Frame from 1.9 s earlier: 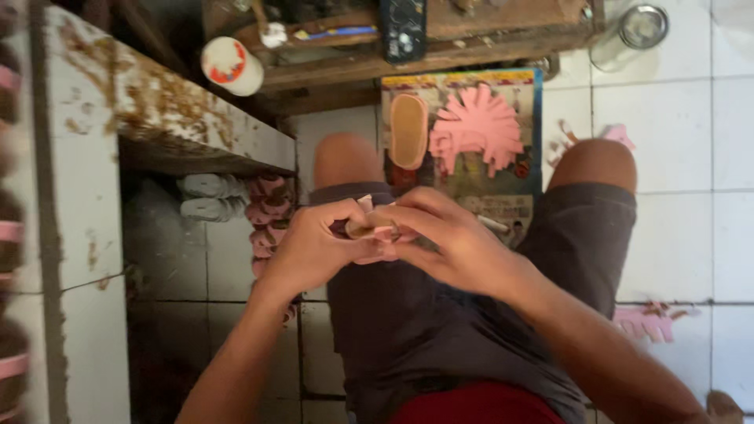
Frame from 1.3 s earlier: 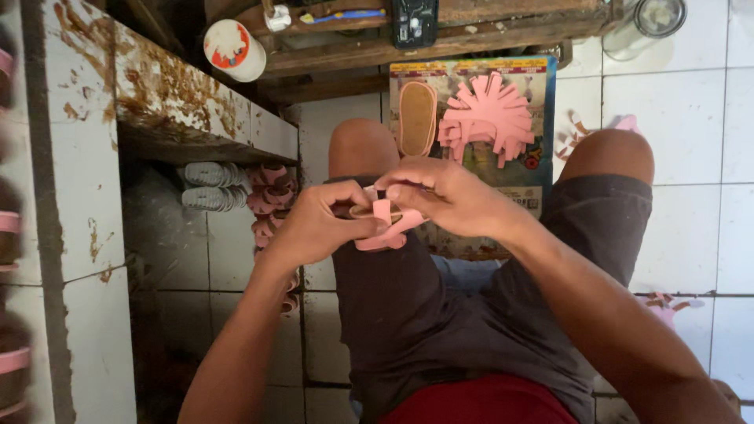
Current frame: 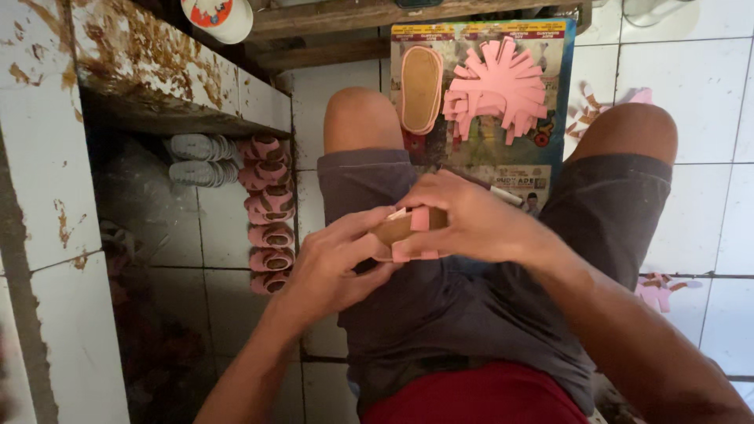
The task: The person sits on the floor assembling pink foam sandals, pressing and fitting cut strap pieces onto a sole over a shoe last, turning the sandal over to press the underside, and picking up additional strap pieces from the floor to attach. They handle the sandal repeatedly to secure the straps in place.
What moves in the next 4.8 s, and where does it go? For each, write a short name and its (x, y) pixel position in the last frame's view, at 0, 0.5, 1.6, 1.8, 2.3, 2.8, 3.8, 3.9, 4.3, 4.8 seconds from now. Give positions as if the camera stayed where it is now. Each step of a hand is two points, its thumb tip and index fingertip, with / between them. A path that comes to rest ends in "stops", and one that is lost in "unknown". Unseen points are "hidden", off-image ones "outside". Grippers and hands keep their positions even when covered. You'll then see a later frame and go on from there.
pink sandal on a shoe last: (415, 232) (420, 232) (436, 204) (433, 172) (465, 192) (467, 212) (397, 215) stops
left hand: (397, 262)/(380, 254) (392, 263)/(378, 253) (391, 238)/(413, 225) (389, 222)/(439, 198) (412, 222)/(462, 215) (419, 230)/(455, 221) (387, 241)/(374, 230) stops
right hand: (406, 251)/(401, 212) (431, 194)/(414, 181) (423, 147)/(410, 143) (426, 123)/(412, 137) (450, 141)/(439, 155) (469, 189)/(472, 146) (415, 213)/(382, 201) (416, 214)/(382, 205) (411, 213)/(381, 203) (416, 209)/(383, 203)

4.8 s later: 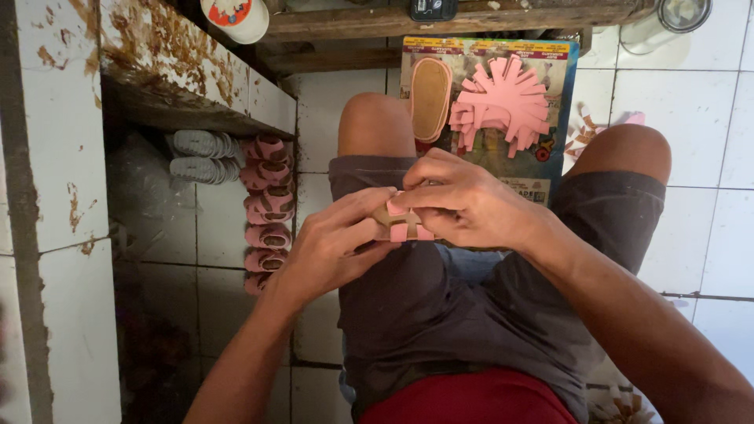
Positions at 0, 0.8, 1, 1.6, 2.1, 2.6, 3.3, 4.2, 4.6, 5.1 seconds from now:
pink sandal on a shoe last: (410, 221) (476, 172) (487, 179) (485, 187) (457, 240) (462, 232) (493, 254) (493, 254) (470, 247) (475, 247)
left hand: (397, 242)/(381, 234) (472, 219)/(427, 187) (469, 217)/(453, 148) (476, 228)/(453, 164) (415, 199)/(473, 187) (423, 192)/(473, 184) (508, 297)/(470, 231) (493, 279)/(478, 223) (454, 235)/(444, 183) (450, 241)/(442, 187)
right hand: (424, 214)/(394, 206) (496, 214)/(490, 157) (511, 213)/(494, 156) (489, 224)/(499, 173) (517, 250)/(531, 194) (512, 241)/(505, 215) (521, 209)/(479, 212) (510, 219)/(473, 237) (500, 286)/(491, 243) (501, 273)/(489, 239)

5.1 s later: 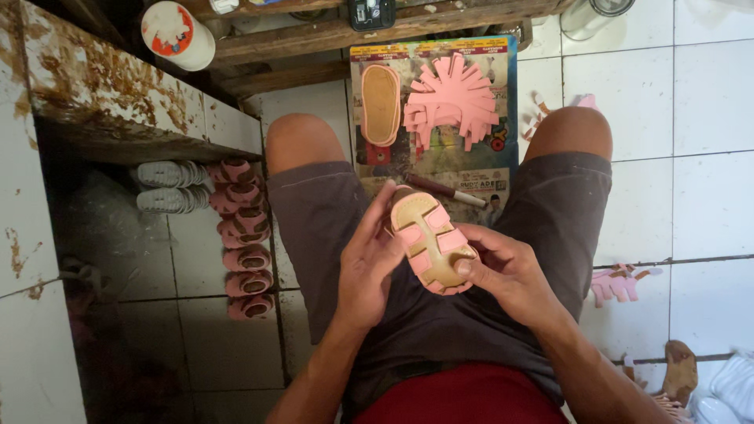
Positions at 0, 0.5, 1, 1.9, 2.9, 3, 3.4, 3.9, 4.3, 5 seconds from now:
pink sandal on a shoe last: (431, 241) (430, 239) (424, 239) (439, 233) (410, 223) (406, 225) (414, 241) (428, 263) (433, 269) (396, 237)
left hand: (403, 239)/(391, 187) (407, 249)/(393, 185) (400, 245)/(391, 183) (417, 266)/(396, 190) (369, 197)/(394, 175) (367, 196)/(393, 173) (377, 212)/(399, 184) (393, 232)/(411, 205) (400, 238)/(406, 204) (355, 239)/(367, 212)
right hand: (460, 263)/(446, 232) (457, 266)/(445, 233) (447, 270)/(436, 232) (479, 221)/(452, 251) (467, 233)/(429, 251) (461, 233)/(443, 229) (427, 275)/(456, 207) (427, 273)/(437, 218) (432, 287)/(439, 221) (429, 270)/(431, 207)

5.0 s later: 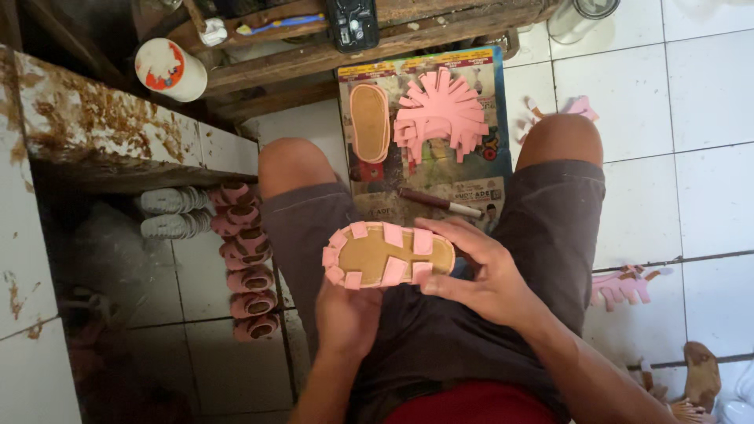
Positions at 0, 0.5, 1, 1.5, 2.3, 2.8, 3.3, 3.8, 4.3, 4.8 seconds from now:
pink sandal on a shoe last: (388, 256) (375, 238) (380, 253) (364, 232) (392, 251) (399, 225) (410, 225) (440, 233) (431, 216) (345, 235)
left hand: (347, 259)/(359, 231) (348, 269)/(332, 217) (335, 246)/(337, 209) (346, 270)/(325, 234) (345, 256)/(355, 241) (340, 240)/(368, 228) (354, 253)/(373, 237) (416, 265)/(414, 256) (370, 248)/(379, 228) (329, 271)/(303, 241)
right hand: (422, 288)/(420, 224) (411, 281)/(420, 217) (411, 227)/(402, 209) (397, 210)/(385, 195) (407, 223)/(395, 206) (431, 193)/(414, 210) (442, 185)/(415, 193) (433, 183)/(416, 203) (470, 183)/(443, 173) (387, 243)/(388, 219)

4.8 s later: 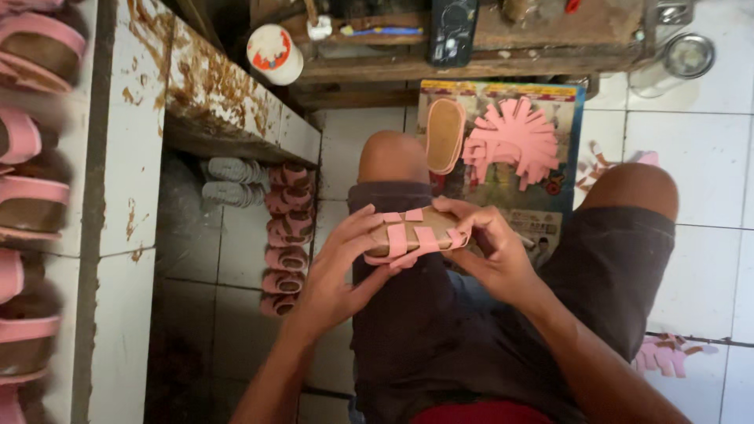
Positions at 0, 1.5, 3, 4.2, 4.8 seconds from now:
pink sandal on a shoe last: (415, 237) (415, 246) (399, 233) (468, 262) (460, 235)
left hand: (393, 266)/(380, 233) (406, 281)/(397, 263) (394, 243)/(394, 215) (432, 273)/(458, 263) (430, 250)/(446, 245)
right hand: (449, 253)/(458, 230) (415, 270)/(414, 259) (407, 241)/(404, 231) (457, 208)/(445, 211) (443, 198)/(439, 212)

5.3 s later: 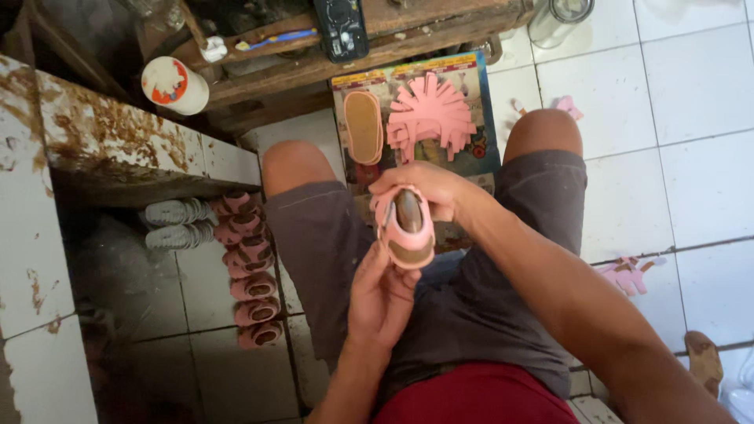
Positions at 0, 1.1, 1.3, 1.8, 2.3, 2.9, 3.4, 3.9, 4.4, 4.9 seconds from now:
pink sandal on a shoe last: (406, 225) (416, 239) (416, 243) (423, 281) (469, 292) (422, 264) (484, 344) outside (444, 234) (419, 192)
left hand: (377, 244)/(394, 230) (389, 253)/(403, 245) (391, 262)/(407, 240) (421, 296)/(432, 278) (426, 304)/(432, 305) (399, 275)/(418, 262) (434, 337)/(465, 304) outside/(540, 419) (440, 287)/(420, 221) (428, 236)/(386, 180)
right hand: (377, 184)/(379, 196) (393, 190)/(388, 202) (395, 194)/(389, 201) (401, 245)/(397, 237) (452, 256)/(437, 240) (404, 219)/(395, 219) (477, 314)/(468, 296) outside/(561, 406) (502, 283)/(475, 173) (450, 213)/(427, 167)

